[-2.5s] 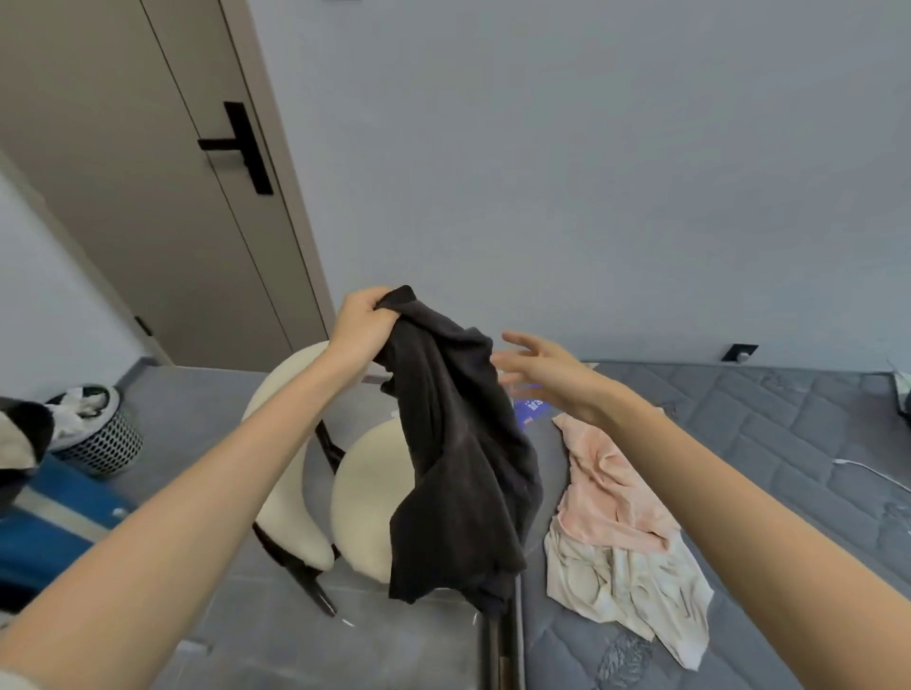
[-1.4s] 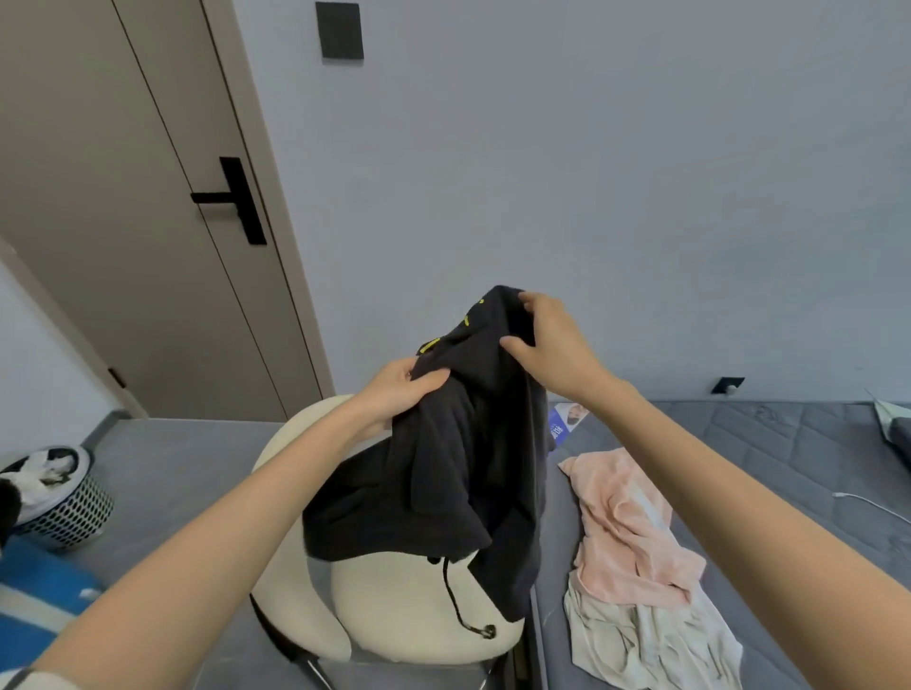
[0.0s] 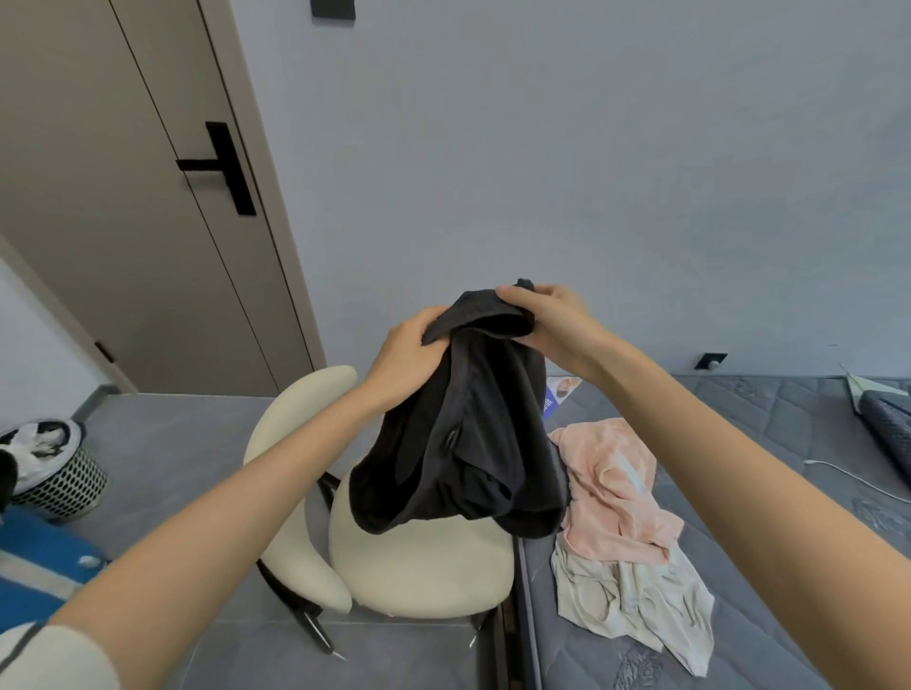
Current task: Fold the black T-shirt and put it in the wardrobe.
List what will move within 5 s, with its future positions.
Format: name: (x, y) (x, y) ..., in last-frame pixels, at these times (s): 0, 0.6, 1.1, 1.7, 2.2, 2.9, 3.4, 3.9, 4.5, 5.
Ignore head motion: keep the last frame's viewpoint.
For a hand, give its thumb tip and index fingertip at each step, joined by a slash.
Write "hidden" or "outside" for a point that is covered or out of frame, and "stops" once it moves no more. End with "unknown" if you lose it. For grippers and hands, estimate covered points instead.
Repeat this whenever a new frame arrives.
black shorts with yellow print: (463, 424) (417, 424) (489, 400) (469, 447) (476, 433) (452, 479) (493, 436) (471, 463) (463, 462) (465, 452)
left hand: (446, 328)/(462, 312) (442, 321)/(435, 312) (421, 430)/(424, 415) (327, 366)/(334, 350) (344, 351)/(354, 327) (449, 344)/(491, 333) (322, 365)/(339, 353) (329, 397)/(348, 373) (355, 376)/(354, 361) (458, 375)/(466, 324)
right hand: (492, 293)/(501, 287) (470, 267)/(481, 292) (520, 256)/(531, 240) (644, 376)/(625, 358) (632, 384)/(626, 360) (548, 423)/(544, 404) (643, 360)/(639, 320) (617, 420)/(598, 385) (590, 407)/(604, 388) (478, 351)/(512, 328)

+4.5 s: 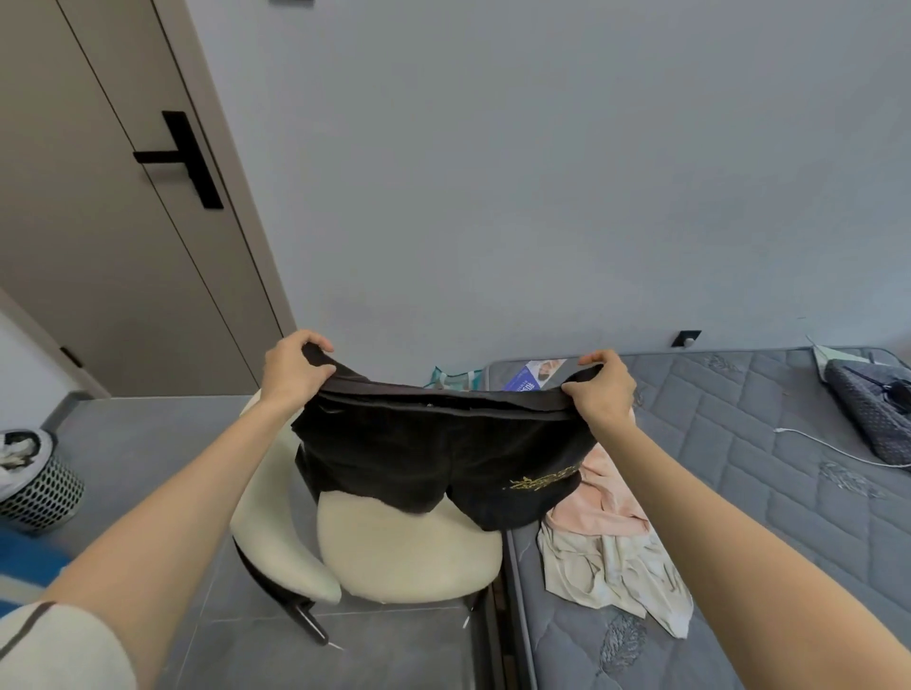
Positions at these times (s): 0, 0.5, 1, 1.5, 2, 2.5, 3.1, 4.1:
black shorts with yellow print: (444, 448) (445, 438) (421, 435) (390, 403) (441, 438) (440, 449) (377, 419) (408, 469)
left hand: (331, 369)/(329, 353) (435, 362)/(441, 311) (408, 339)/(415, 325) (337, 312)/(340, 300) (370, 392)/(372, 348) (398, 370)/(398, 374) (343, 319)/(343, 319) (369, 503)/(374, 494)
right hand: (566, 388)/(579, 368) (453, 338)/(487, 313) (435, 368)/(436, 356) (465, 379)/(466, 369) (468, 371)/(471, 354) (504, 397)/(481, 383) (443, 348)/(450, 346) (464, 495)/(461, 498)

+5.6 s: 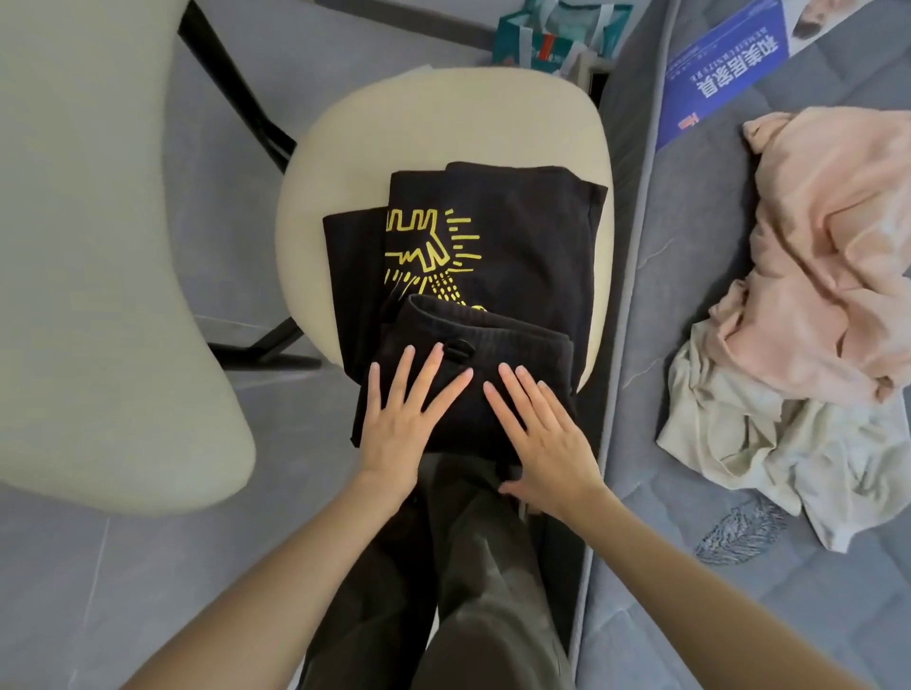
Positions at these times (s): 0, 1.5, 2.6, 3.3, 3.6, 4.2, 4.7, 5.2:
black shorts with yellow print: (467, 310) (467, 237) (478, 255) outside hidden hidden hidden hidden
left hand: (400, 438)/(462, 364) (431, 221)/(436, 175) (431, 221)/(370, 218) unknown
right hand: (500, 486)/(494, 385) (530, 191)/(536, 139) (528, 202)/(564, 173) unknown

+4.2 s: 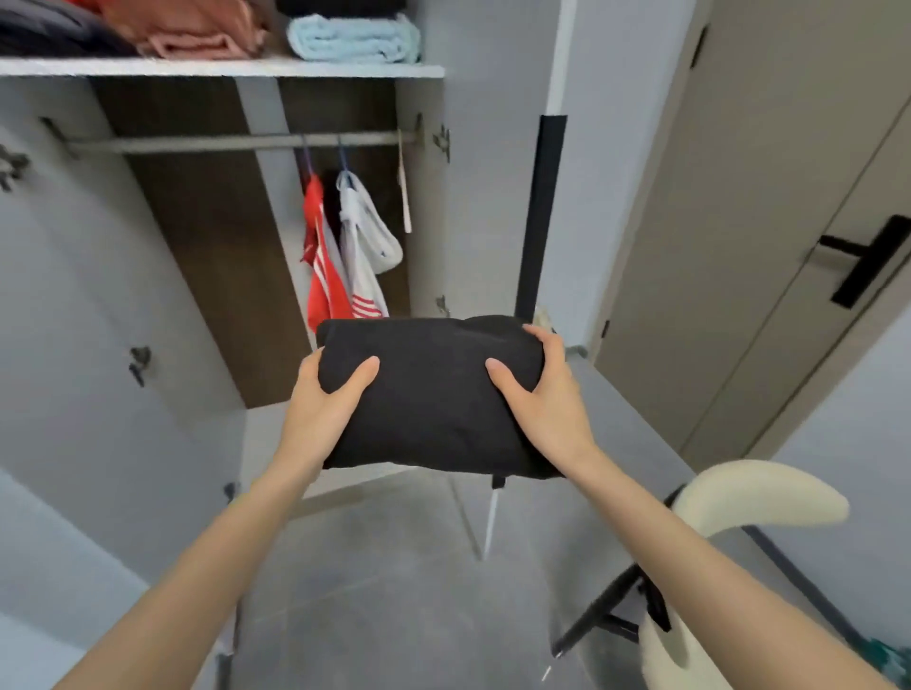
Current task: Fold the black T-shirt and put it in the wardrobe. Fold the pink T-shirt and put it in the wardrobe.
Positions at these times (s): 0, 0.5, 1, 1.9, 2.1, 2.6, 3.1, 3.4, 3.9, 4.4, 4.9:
black shorts with yellow print: (434, 394) (225, 139) outside outside outside outside outside outside outside outside hidden
left hand: (377, 355)/(345, 340) (131, 92)/(87, 89) outside outside outside outside outside outside outside (247, 119)/(252, 100) (408, 259)/(425, 238)
right hand: (490, 358)/(522, 322) (287, 103)/(321, 66) outside outside outside outside outside outside outside (348, 127)/(332, 118) (512, 288)/(499, 271)

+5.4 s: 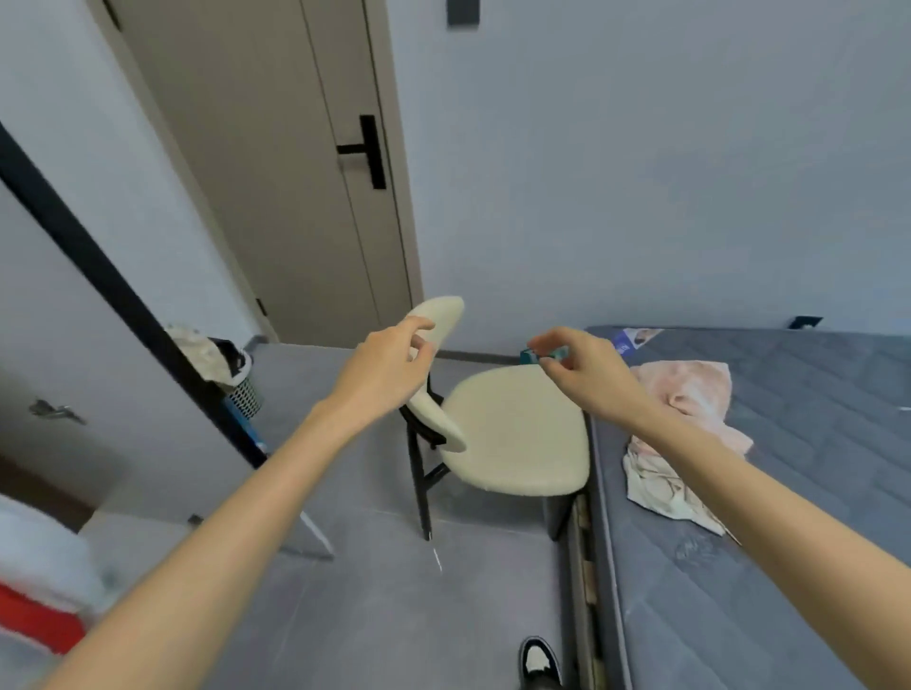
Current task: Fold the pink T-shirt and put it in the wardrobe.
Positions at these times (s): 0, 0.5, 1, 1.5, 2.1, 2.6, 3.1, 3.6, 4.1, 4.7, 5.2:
pink T-shirt with cartoon print: (690, 398) (690, 398) (690, 398) (690, 398) (685, 368) (601, 312) (563, 323) (531, 254) (566, 284) (538, 417) (530, 423)
left hand: (431, 337)/(435, 318) (627, 343)/(628, 336) (654, 398)/(656, 395) (652, 450)/(654, 443) (659, 342)/(661, 346) (580, 232)/(578, 233) (490, 219)/(488, 223) (473, 166)/(469, 175) (511, 266)/(510, 267) (504, 455)/(495, 461) (559, 492)/(559, 454)
right hand: (544, 357)/(529, 345) (725, 396)/(712, 386) (720, 431)/(718, 426) (702, 459)/(702, 455) (700, 390)/(697, 395) (659, 297)/(684, 300) (619, 283)/(641, 278) (629, 178)/(622, 178) (642, 272)/(641, 273) (620, 477)/(605, 472) (612, 470)/(596, 453)

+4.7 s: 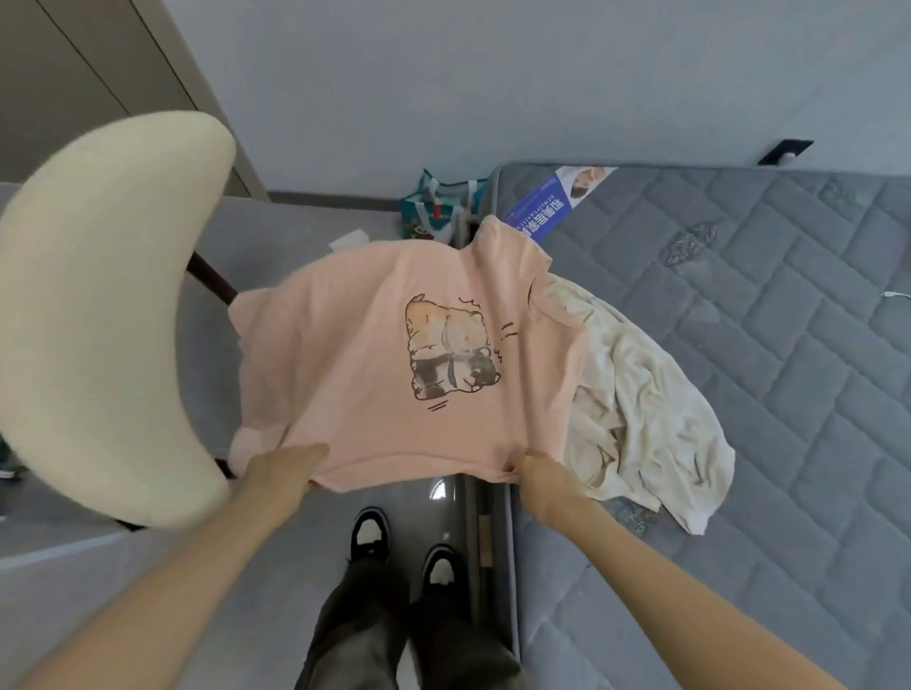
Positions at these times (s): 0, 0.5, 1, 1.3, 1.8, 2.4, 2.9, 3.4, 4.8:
pink T-shirt with cartoon print: (406, 363) (393, 374) (395, 361) (394, 358) (387, 355) (404, 361) stops
left hand: (336, 465)/(319, 481) (435, 511)/(437, 438) (456, 431)/(462, 415) (436, 427)/(443, 411) (404, 409)/(411, 406) (447, 440)/(451, 433) (444, 413)/(450, 411) (424, 367)/(417, 343) (315, 316)/(314, 311)
right hand: (531, 481)/(509, 461) (520, 478)/(496, 446) (560, 442)/(528, 419) (523, 443)/(490, 397) (533, 418)/(514, 409) (537, 487)/(529, 432) (539, 392)/(539, 394) (525, 381)/(518, 364) (470, 261)/(463, 265)

